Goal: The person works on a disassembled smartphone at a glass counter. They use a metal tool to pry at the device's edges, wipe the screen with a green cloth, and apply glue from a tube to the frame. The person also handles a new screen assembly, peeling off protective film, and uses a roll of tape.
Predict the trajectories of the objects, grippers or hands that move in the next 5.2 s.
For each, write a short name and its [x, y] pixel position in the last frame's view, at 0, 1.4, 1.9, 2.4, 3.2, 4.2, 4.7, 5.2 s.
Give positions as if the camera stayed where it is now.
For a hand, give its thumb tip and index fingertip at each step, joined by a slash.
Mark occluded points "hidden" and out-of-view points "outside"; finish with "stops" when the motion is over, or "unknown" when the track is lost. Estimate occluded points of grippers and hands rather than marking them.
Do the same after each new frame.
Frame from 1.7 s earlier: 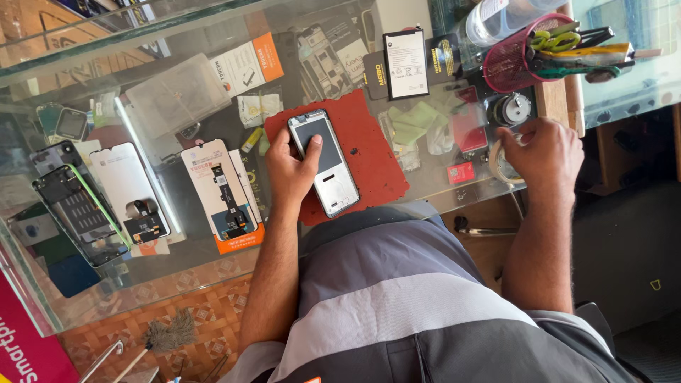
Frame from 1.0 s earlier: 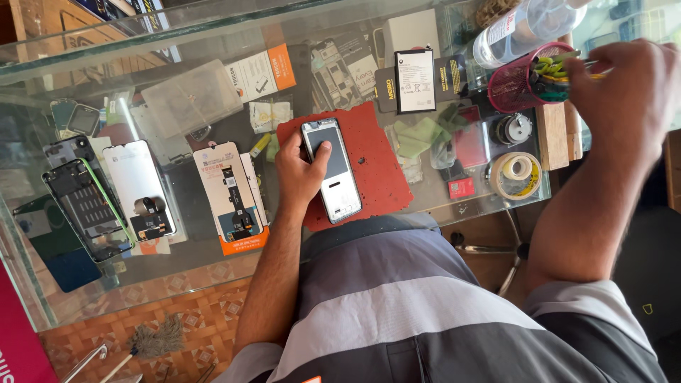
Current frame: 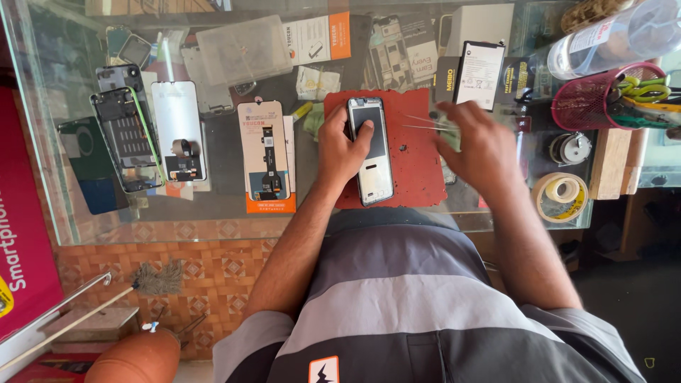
metal tweezers: [430, 123] [396, 107] [394, 115] [395, 102] hidden [430, 134] [422, 138] [407, 126]
left hand: [367, 122]/[364, 110] [369, 123]/[367, 109] [371, 119]/[371, 110] [376, 118]/[372, 117] [376, 117]/[372, 116] [368, 118]/[365, 96] [368, 120]/[366, 102] [367, 121]/[367, 106]
right hand: [440, 138]/[443, 110] [414, 129]/[397, 100] [408, 129]/[405, 124] [409, 121]/[396, 103] [408, 129]/[408, 130] [412, 132]/[414, 126] [409, 123]/[411, 122] [392, 113]/[392, 112]

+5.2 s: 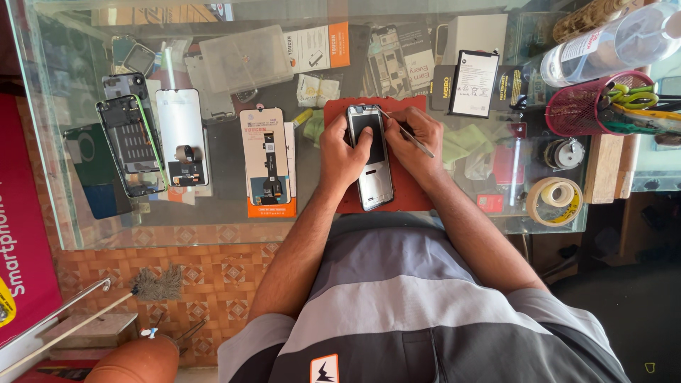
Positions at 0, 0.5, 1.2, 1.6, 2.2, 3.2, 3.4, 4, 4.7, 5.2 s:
silver and black phone frame: [370, 156] [370, 156] [371, 157] [373, 155] [365, 131] [370, 141] [374, 151] [362, 152] [374, 161] [375, 161]
metal tweezers: [405, 133] [406, 134] [406, 134] [412, 166] [433, 177] [426, 177] [419, 199] [426, 164] [409, 142] [413, 168]
left hand: [367, 128]/[367, 113] [368, 128]/[367, 110] [368, 128]/[367, 111] [370, 125]/[369, 118] [356, 124]/[328, 101] [365, 138]/[336, 120] [372, 150]/[346, 139] [354, 180]/[324, 153] [375, 184]/[357, 147] [377, 184]/[358, 147]
right hand: [391, 120]/[390, 119] [389, 121]/[391, 120] [392, 122]/[395, 124] [398, 154]/[404, 157] [420, 163]/[421, 160] [414, 162]/[418, 163] [407, 187]/[412, 190] [412, 149]/[412, 145] [396, 132]/[398, 125] [399, 156]/[403, 158]

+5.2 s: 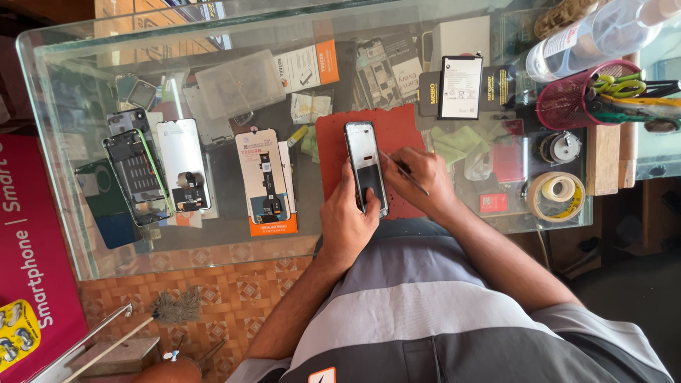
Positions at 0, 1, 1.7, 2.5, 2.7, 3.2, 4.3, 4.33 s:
silver and black phone frame: [366, 169] [369, 163] [368, 156] [370, 144] [368, 152] [361, 176] stops
metal tweezers: [405, 173] [496, 190] [670, 87] hidden hidden hidden hidden hidden
left hand: [370, 192]/[348, 157] [365, 182]/[356, 158] [348, 182]/[345, 151] [343, 147]/[333, 131] [338, 145]/[324, 123] [354, 143]/[350, 142] [352, 136]/[351, 146] [350, 135]/[350, 144]
right hand: [390, 163]/[395, 164] [480, 159]/[482, 150] [641, 94]/[656, 85] [616, 165]/[608, 171] [640, 144]/[672, 146] [633, 131]/[654, 127] [410, 221]/[400, 208] [414, 224]/[404, 212]

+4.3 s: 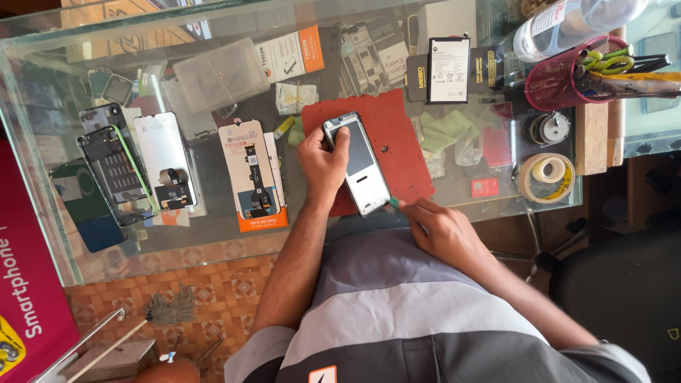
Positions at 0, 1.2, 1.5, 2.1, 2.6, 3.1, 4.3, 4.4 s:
teal toothbrush: [404, 209] [383, 133] [378, 127] [382, 160] [396, 203] [363, 128] [420, 130] [410, 131]
right hand: [411, 215]/[401, 203] [383, 137]/[375, 124] [383, 141]/[374, 123] [391, 174]/[381, 163] [403, 220]/[395, 209] [367, 138]/[360, 127] [413, 131]/[409, 118] [404, 131]/[400, 121]

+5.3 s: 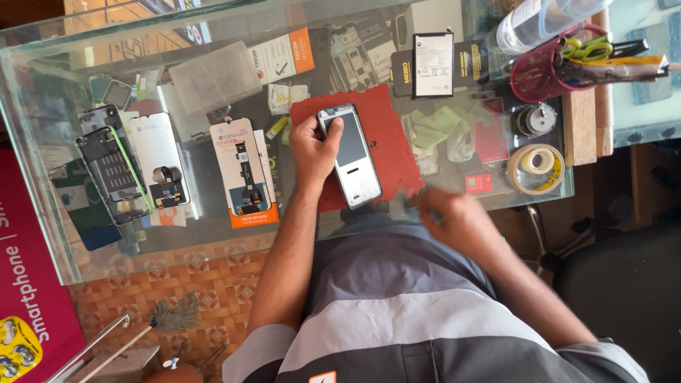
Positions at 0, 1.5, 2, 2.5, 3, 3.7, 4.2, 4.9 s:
teal toothbrush: [424, 207] [466, 101] stops
light green cloth: [434, 124] [498, 220] [351, 115] [347, 115] [348, 118] [351, 116] [347, 118] [357, 127]
left hand: [339, 120]/[339, 123] [342, 128]/[333, 108] [346, 126]/[344, 118] stops
right hand: [418, 207]/[415, 203] [514, 222]/[521, 222] [357, 120]/[353, 108] [359, 136]/[347, 114] [358, 135]/[349, 117] [359, 138]/[350, 115] [355, 137]/[346, 116] [358, 133]/[352, 120]

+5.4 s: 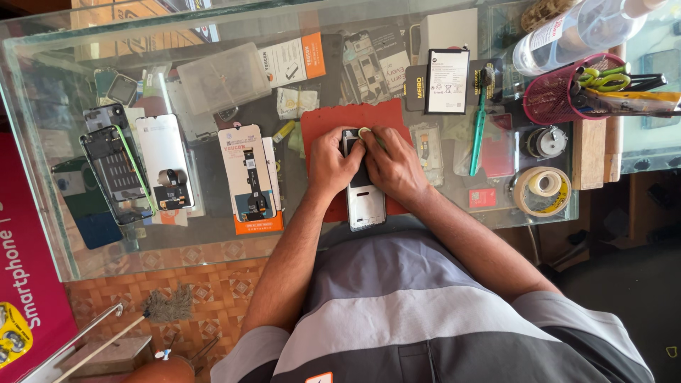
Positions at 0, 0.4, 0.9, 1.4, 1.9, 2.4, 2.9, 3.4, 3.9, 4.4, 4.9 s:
silver and black phone frame: [364, 179] [364, 180] [364, 179] [358, 168] stops
light green cloth: [365, 133] [365, 136] [367, 137] [505, 101] [515, 112] stops
yellow glue tube: [636, 100] [636, 100] [636, 100] [636, 100] [636, 100] [633, 100] [527, 143] [398, 195] [411, 179] [400, 194] [427, 157]
left hand: [361, 141]/[361, 135] [361, 141]/[361, 135] [362, 140]/[360, 134] [356, 137]/[341, 111] [352, 137]/[337, 115] [346, 141]/[332, 121] [372, 155]/[363, 136] [406, 207]/[400, 189] [388, 196]/[383, 177] [373, 184]/[364, 199] [307, 157]/[311, 178]
right hand: [371, 151]/[364, 130] [372, 150]/[366, 132] [376, 146]/[371, 132] [499, 119]/[508, 110] outside outside unknown

